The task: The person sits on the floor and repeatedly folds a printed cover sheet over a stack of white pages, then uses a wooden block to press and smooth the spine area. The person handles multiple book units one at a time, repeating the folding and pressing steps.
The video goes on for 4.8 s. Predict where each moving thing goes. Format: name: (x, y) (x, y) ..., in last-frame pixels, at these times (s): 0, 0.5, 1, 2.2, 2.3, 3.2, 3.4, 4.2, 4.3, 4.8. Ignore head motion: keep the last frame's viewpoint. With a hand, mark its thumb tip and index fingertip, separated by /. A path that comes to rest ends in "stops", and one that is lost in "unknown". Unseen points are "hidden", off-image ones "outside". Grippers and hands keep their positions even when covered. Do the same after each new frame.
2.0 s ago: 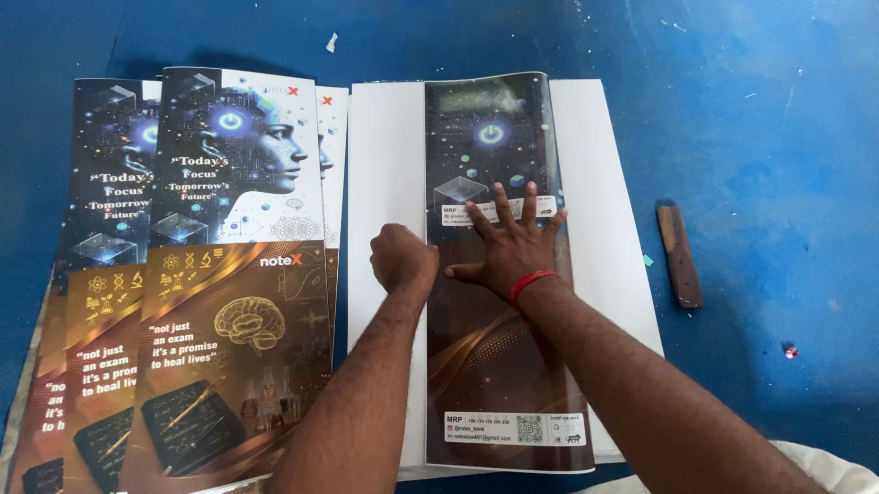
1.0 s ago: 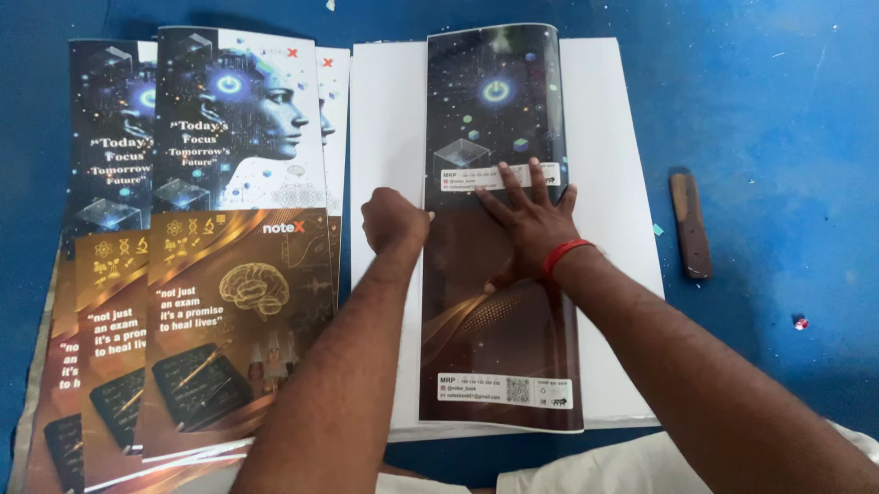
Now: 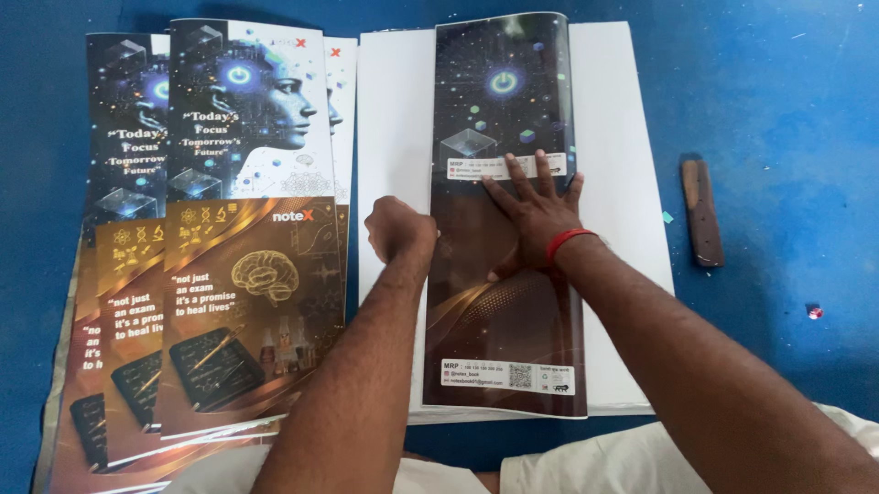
dark wooden block: (702, 211) (702, 211) (702, 211) (702, 211) (702, 211) (706, 191) (620, 154) (536, 192) (538, 194) (537, 219)
left hand: (423, 225)/(410, 218) (456, 194)/(443, 172) (471, 211)/(473, 173) (482, 210)/(472, 179) stops
right hand: (494, 288)/(486, 179) (494, 287)/(484, 179) (494, 286)/(482, 178) (633, 194)/(625, 165) (660, 202)/(655, 176) (695, 192)/(712, 187) (624, 164)/(616, 156) (545, 202)/(536, 184) (545, 204)/(537, 188) (548, 234)/(540, 213)

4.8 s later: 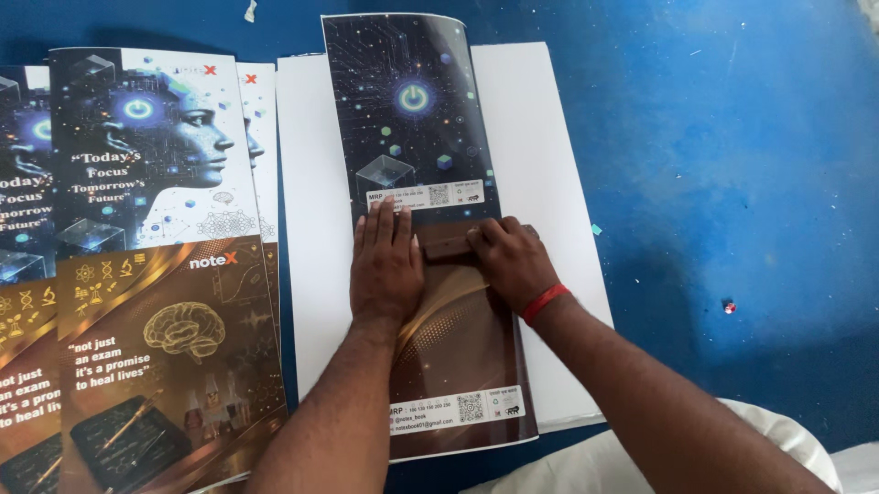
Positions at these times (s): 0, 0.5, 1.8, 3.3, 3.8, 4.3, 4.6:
dark wooden block: (472, 242) (483, 275) (487, 334) (507, 406) (493, 423) (512, 338) (517, 302)
right hand: (483, 256)/(474, 235) (489, 284)/(477, 260) (487, 345)/(484, 319) (501, 423)/(496, 418) (507, 429)/(501, 428) (518, 349)/(508, 329) (528, 306)/(512, 293)

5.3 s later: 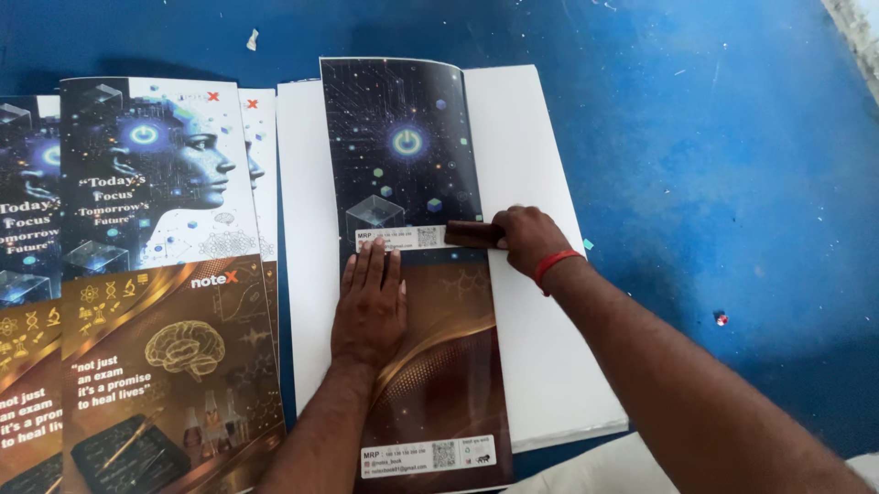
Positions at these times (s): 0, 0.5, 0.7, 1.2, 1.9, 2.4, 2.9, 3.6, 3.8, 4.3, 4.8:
dark wooden block: (499, 236) (490, 208) (487, 196) (483, 172) (474, 136) (473, 116) (470, 90) (476, 65) (485, 69) (512, 128) (531, 182)
right hand: (502, 240)/(500, 235) (500, 210)/(490, 206) (496, 200)/(488, 195) (489, 177)/(483, 173) (484, 140)/(478, 136) (480, 122)/(476, 114) (479, 97)/(478, 90) (479, 78)/(486, 68) (485, 79)/(504, 71) (509, 136)/(530, 131) (526, 193)/(545, 190)

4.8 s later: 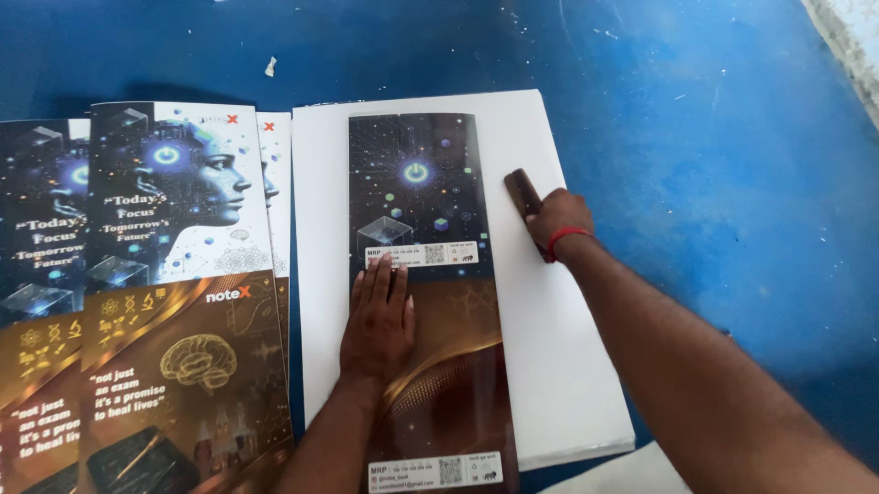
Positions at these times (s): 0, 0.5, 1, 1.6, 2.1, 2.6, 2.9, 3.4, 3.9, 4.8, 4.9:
printed cover folded with white pages: (424, 281) (427, 294) (438, 298) (448, 304) (274, 254) (188, 304) (195, 289) stops
dark wooden block: (533, 210) (584, 272) (622, 251) stops
printed cover folded with white pages: hidden hidden hidden (488, 343) (488, 343) (488, 343) (488, 343) (475, 328) (470, 320) stops
left hand: (409, 299)/(400, 265) (467, 378)/(453, 340) (473, 402)/(451, 369) (474, 340)/(460, 327) (222, 284)/(200, 297) (99, 358)/(48, 353) (356, 343)/(324, 306) (414, 411)/(336, 359) (377, 365)/(331, 336) (361, 340)/(333, 322) (353, 341)/(328, 323)
right hand: (528, 220)/(547, 217) (582, 283)/(602, 267) (534, 338)/(561, 303) (467, 419)/(446, 354) (529, 428)/(522, 392) (595, 369)/(596, 339) (582, 376)/(599, 326) (552, 359)/(616, 307) (592, 311)/(629, 293) (623, 300)/(650, 284) (609, 304)/(640, 272)

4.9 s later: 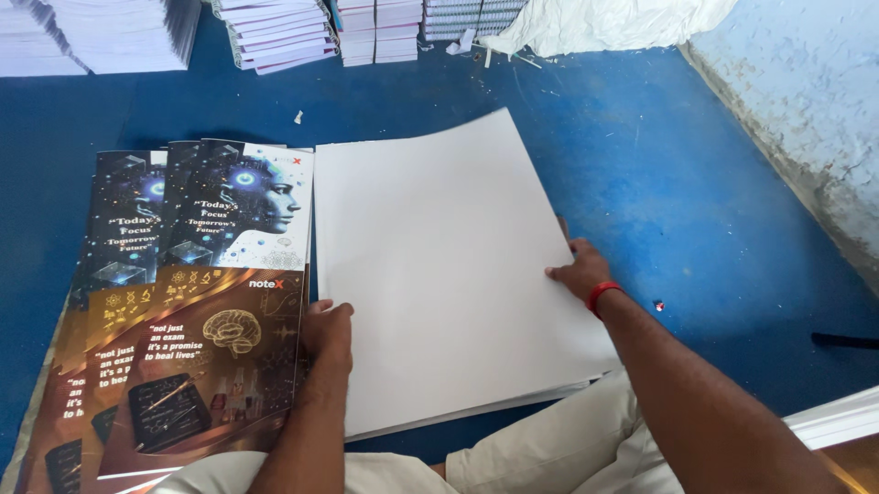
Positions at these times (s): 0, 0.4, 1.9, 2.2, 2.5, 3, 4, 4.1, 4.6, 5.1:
printed cover folded with white pages: (442, 269) (445, 264) (426, 235) (414, 243) stops
left hand: (352, 311)/(331, 302) (340, 299)/(325, 297) (378, 293)/(372, 295) (370, 289)/(375, 299) (371, 288)/(367, 292) (373, 287)/(370, 293) (377, 291)/(371, 298) (377, 292)/(368, 297) (371, 264)/(346, 253) (360, 267)/(346, 250)
right hand: (548, 269)/(569, 248) (558, 252)/(570, 219) (416, 278)/(435, 190) (403, 294)/(414, 213) (402, 302)/(406, 224) (392, 302)/(403, 230) (404, 260)/(414, 194) stops

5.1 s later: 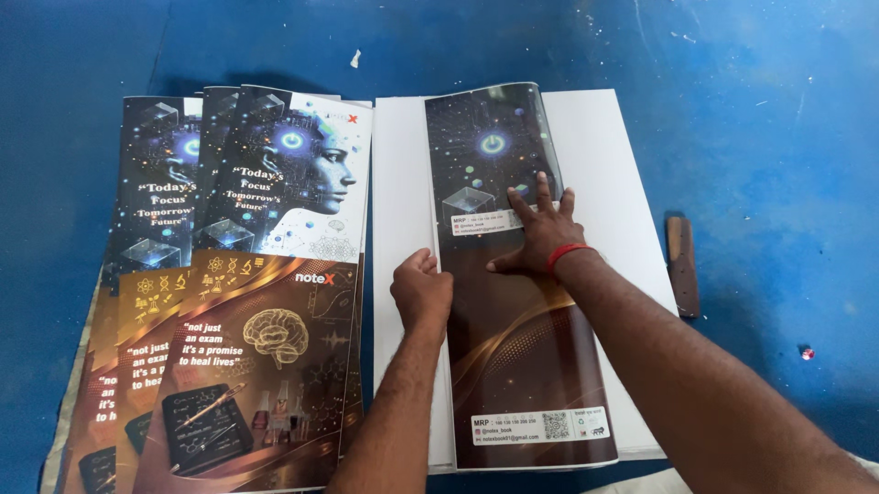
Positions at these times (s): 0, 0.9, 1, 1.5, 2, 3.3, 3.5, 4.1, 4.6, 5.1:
dark wooden block: (683, 266) (683, 266) (683, 266) (683, 266) (683, 266) (678, 258) (681, 258) (568, 219) (560, 227) (561, 228)
printed cover folded with white pages: (511, 268) (509, 270) (508, 269) (508, 267) (507, 260) (502, 262) (502, 264) (504, 264) (502, 257) (506, 249)
left hand: (440, 277)/(422, 249) (451, 269)/(434, 254) (446, 261)/(430, 255) (445, 257)/(426, 243) (477, 257)/(481, 227) (470, 257)/(476, 229) (471, 257)/(475, 230) (473, 259)/(477, 230) (494, 259)/(487, 231) (499, 258)/(493, 231)
right hand: (490, 276)/(511, 191) (486, 280)/(509, 194) (486, 280)/(509, 192) (486, 279)/(509, 191) (489, 269)/(505, 190) (661, 251)/(661, 225) (670, 255)/(686, 227) (551, 230)/(539, 214) (538, 242)/(530, 222) (541, 239)/(534, 225)

